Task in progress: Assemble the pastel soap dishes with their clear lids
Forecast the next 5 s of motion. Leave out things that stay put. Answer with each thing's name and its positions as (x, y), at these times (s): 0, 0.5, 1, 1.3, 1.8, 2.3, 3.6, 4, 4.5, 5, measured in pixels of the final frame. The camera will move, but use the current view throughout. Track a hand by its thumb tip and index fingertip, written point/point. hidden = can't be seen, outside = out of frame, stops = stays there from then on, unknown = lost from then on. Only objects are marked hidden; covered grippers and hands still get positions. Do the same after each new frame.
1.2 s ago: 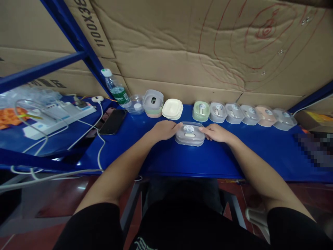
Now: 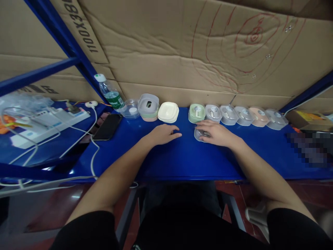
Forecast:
clear lid: (203, 132) (256, 134) (278, 138) stops
lavender soap dish: (203, 135) (256, 137) (277, 141) stops
cream soap dish base: (168, 112) (168, 112) (167, 112) (175, 112) (178, 138) (180, 140) (180, 140) (180, 140) hidden hidden
lavender soap dish: (148, 105) (148, 105) (148, 105) (148, 105) (148, 105) (148, 104) (185, 129) (182, 133) (183, 133) (183, 136)
left hand: (181, 135)/(178, 131) (175, 126)/(170, 119) (167, 122)/(165, 117) (170, 126)/(170, 122) (174, 137)/(171, 133) (147, 115)/(145, 114) (173, 125)/(175, 118) (173, 126)/(172, 127) (174, 125)/(172, 129) (155, 110)/(152, 111)
right hand: (200, 138)/(193, 130) (248, 133)/(251, 125) (201, 130)/(199, 120) (196, 124)/(197, 110) (186, 145)/(183, 137) (189, 143)/(191, 141) (194, 123)/(201, 133) (190, 128)/(199, 137) (192, 124)/(197, 136) (191, 127)/(199, 138)

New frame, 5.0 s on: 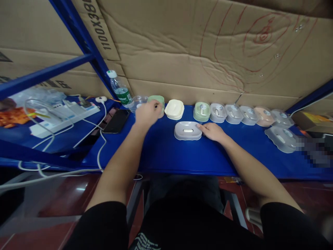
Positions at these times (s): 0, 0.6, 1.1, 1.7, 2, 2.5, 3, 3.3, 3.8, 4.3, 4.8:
lavender soap dish: (188, 131) (188, 131) (188, 131) (188, 131) (188, 131) (188, 131) (188, 131) (197, 129) (234, 136) (262, 136) (262, 136)
clear lid: (137, 103) (138, 105) (159, 112) (190, 122) (187, 127) (187, 128) (191, 128) (196, 127) (234, 133) (262, 134) (262, 134)
left hand: (161, 107)/(159, 108) (140, 110)/(135, 108) unknown
right hand: (196, 124)/(203, 135) (195, 127)/(203, 135) (197, 124)/(201, 129) (201, 119)/(204, 130) (196, 123)/(202, 134) (195, 125)/(202, 134) (195, 128)/(195, 121) (194, 137)/(187, 129) (227, 132)/(225, 126) (209, 127)/(208, 124) (203, 132)/(201, 128)

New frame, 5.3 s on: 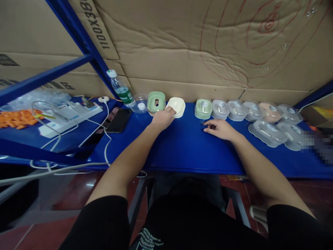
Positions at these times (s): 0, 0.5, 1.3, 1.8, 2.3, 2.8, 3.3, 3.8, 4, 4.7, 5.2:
cream soap dish base: (175, 107) (192, 114) (192, 135) (192, 135) (192, 135) (192, 135) (192, 135) hidden hidden hidden hidden
green soap dish: (156, 102) (156, 102) (156, 102) (156, 95) (197, 119) (193, 128) (193, 132) (191, 129) stops
left hand: (174, 117)/(175, 114) (182, 118)/(180, 114) (158, 115)/(156, 111) (158, 105)/(153, 102) (190, 119)/(185, 120) (183, 126)/(184, 126) (186, 131)/(184, 129) (179, 119)/(175, 116) (171, 115)/(169, 109) (155, 108)/(152, 103) (145, 110)/(141, 108)
right hand: (204, 130)/(202, 126) (204, 126)/(204, 112) (202, 128)/(201, 122) (203, 129)/(201, 122) (207, 121)/(207, 118) (202, 123)/(211, 132) (199, 129)/(211, 134) (200, 128)/(209, 133) (201, 129)/(208, 133) stops

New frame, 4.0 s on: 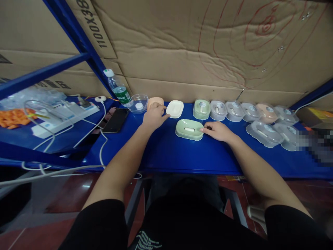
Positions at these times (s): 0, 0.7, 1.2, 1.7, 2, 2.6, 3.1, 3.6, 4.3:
green soap dish: (189, 129) (189, 129) (189, 129) (189, 129) (189, 129) (191, 131) (209, 131) (244, 135) (244, 135)
clear lid: (138, 103) (138, 103) (140, 104) (185, 112) (190, 123) (191, 127) (209, 128) (244, 133) (244, 133)
cream soap dish base: (175, 109) (175, 109) (175, 109) (175, 109) (175, 109) (175, 109) (175, 109) (175, 109) (180, 127)
left hand: (169, 115)/(168, 109) (153, 108)/(150, 102) (143, 110)/(139, 108) (174, 101)/(173, 107) (184, 116)/(183, 115) (187, 121)/(182, 127) (186, 116)/(187, 119) (183, 121)/(180, 116) (181, 123)/(173, 129)
right hand: (199, 129)/(206, 133) (200, 130)/(205, 132) (200, 130)/(205, 132) (200, 133)/(203, 109) (198, 136)/(198, 115) (200, 139)/(198, 117) (196, 135)/(198, 128) (201, 126)/(201, 126) (205, 120)/(206, 123)

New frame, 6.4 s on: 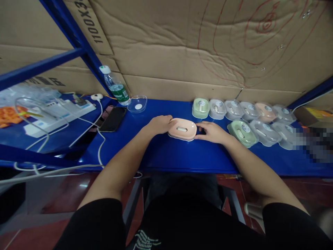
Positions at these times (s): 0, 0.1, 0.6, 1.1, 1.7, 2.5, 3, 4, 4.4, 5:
peach soap dish: (182, 128) (182, 128) (181, 128) (181, 128) (181, 128) (181, 128) (186, 127) (181, 122) (194, 127) (227, 125)
clear lid: (137, 104) (137, 104) (137, 103) (161, 103) (185, 106) (182, 126) (186, 124) (181, 119) (194, 124) (227, 123)
left hand: (176, 121)/(171, 124) (175, 120)/(171, 122) (155, 106)/(147, 104) (155, 110)/(151, 107) (173, 106)/(174, 101) (179, 117)/(178, 121) (183, 122)/(179, 115) (180, 134)/(180, 119) (191, 138)/(192, 127) (185, 130)/(186, 123)
right hand: (194, 138)/(192, 127) (194, 137)/(192, 124) (195, 135)/(192, 123) (196, 135)/(192, 123) (198, 127)/(203, 105) (192, 138)/(195, 125) (193, 136)/(192, 115) (196, 131)/(193, 120) (194, 135)/(191, 121) (200, 129)/(201, 125)

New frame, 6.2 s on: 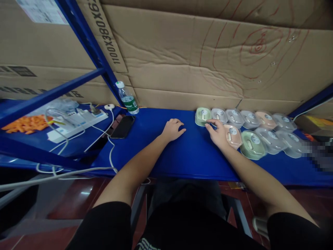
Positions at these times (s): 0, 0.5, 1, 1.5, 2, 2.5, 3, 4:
green soap dish: (203, 117) (203, 117) (197, 117) (191, 123) (193, 128) (190, 127) (188, 127) (187, 125)
clear lid: (203, 114) (203, 114) (197, 114) (191, 119) (192, 122) (147, 104) (151, 109) (150, 112)
left hand: (185, 129)/(183, 125) (187, 131)/(186, 126) (188, 128)/(186, 123) (188, 132)/(182, 115) (185, 122)/(186, 114) (145, 112)/(140, 108) (156, 111)/(150, 107) (185, 137)/(180, 112)
right hand: (206, 124)/(206, 122) (202, 127)/(205, 120) (192, 125)/(194, 118) (189, 129)/(193, 119) (192, 137)/(195, 119) (189, 134)/(189, 124) (187, 137)/(186, 127) (187, 134)/(187, 129)

